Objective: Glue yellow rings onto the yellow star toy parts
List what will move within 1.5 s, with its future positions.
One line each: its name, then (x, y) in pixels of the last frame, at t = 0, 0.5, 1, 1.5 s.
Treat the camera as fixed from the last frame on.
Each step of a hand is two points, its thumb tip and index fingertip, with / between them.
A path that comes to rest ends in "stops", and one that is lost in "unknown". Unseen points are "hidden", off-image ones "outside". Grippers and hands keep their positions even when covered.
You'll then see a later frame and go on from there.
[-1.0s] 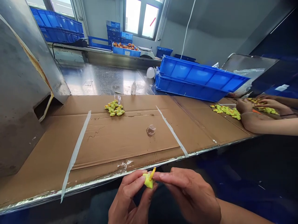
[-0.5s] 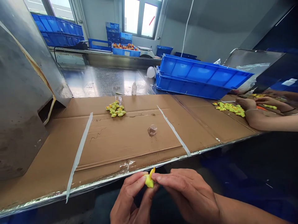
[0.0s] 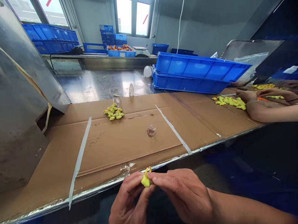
yellow star toy with ring: (146, 180) (149, 186) (150, 185) (156, 191)
left hand: (151, 183)/(144, 179) (151, 189)/(149, 184) (150, 186)/(154, 180) (157, 192)/(158, 185)
right hand: (165, 187)/(152, 181) (169, 194)/(154, 190) (165, 182)/(160, 167) (170, 186)/(164, 184)

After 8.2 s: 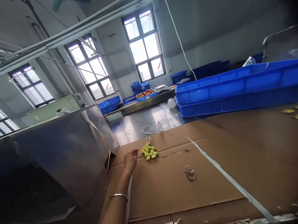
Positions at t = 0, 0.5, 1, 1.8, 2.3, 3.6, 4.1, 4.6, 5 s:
yellow star toy part: hidden (141, 151) (160, 212) outside outside outside stops
yellow plastic ring: hidden hidden outside outside outside (189, 166) stops
left hand: (140, 151)/(140, 150) (142, 149)/(141, 148) (161, 216)/(155, 202) outside outside outside/(181, 215) outside/(181, 214) outside/(182, 216) outside/(182, 216)

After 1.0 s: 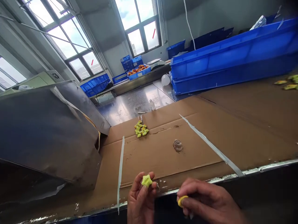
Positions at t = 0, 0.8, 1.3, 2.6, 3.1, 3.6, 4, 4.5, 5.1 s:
yellow star toy part: (147, 181) (172, 212) (175, 211) (169, 188) stops
yellow plastic ring: (182, 200) (177, 201) (179, 203) (177, 140) stops
left hand: (148, 185)/(143, 173) (173, 214)/(168, 199) (179, 217)/(171, 199) (173, 192)/(166, 181) (173, 191)/(167, 180) stops
right hand: (176, 199)/(176, 201) (174, 194)/(175, 195) (178, 196)/(177, 196) (178, 138)/(176, 140) (176, 138)/(174, 141) (176, 138)/(175, 142) stops

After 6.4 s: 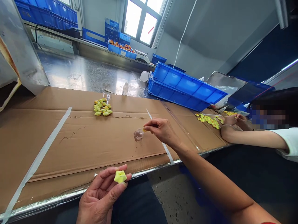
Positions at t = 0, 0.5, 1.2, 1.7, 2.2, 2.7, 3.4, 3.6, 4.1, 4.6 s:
yellow star toy part: (120, 177) (121, 178) (127, 188) (126, 188) (127, 191) (126, 195) (122, 196) (124, 199) (124, 202) (125, 210)
yellow plastic ring: (145, 130) (152, 131) (128, 181) (128, 181) (127, 185) (127, 189) (126, 185) (128, 190) (131, 192) (131, 198)
left hand: (124, 181)/(118, 170) (128, 181)/(117, 172) (134, 195)/(123, 179) (135, 193)/(124, 178) (135, 196)/(124, 182) (135, 199)/(124, 185) (122, 195)/(127, 185) (123, 202)/(126, 189) (135, 206)/(121, 194) (133, 213)/(125, 202)
right hand: (145, 127)/(144, 129) (152, 128)/(152, 130) (128, 177)/(127, 179) (125, 176)/(127, 181) (126, 181)/(125, 185) (127, 186)/(124, 189) (137, 183)/(129, 183) (140, 190)/(131, 192) (149, 200)/(138, 196) (147, 210)/(134, 207)

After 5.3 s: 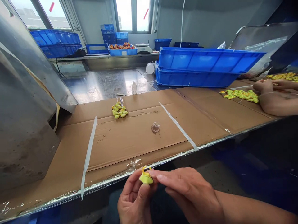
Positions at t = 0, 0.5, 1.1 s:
yellow star toy part: (146, 179) (153, 184) (153, 184)
yellow plastic ring: (145, 170) (153, 174) (154, 178)
left hand: (151, 181)/(143, 172) (150, 185)/(153, 173) (162, 187)/(149, 177)
right hand: (169, 187)/(156, 176) (162, 190)/(161, 168) (171, 188)/(168, 172)

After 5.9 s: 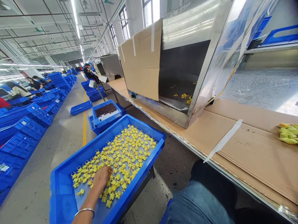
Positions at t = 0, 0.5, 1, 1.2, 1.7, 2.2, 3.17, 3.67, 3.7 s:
yellow star toy with ring: (112, 170) (133, 167) (179, 197) (180, 199) (170, 198) (109, 174) hidden hidden hidden
left hand: (113, 172)/(112, 171) (130, 166)/(129, 169) (173, 199)/(172, 196) (170, 198)/(171, 197) (163, 192)/(162, 193) (110, 171)/(108, 173) (102, 161)/(100, 160) (111, 156)/(110, 156) (116, 157)/(114, 157)

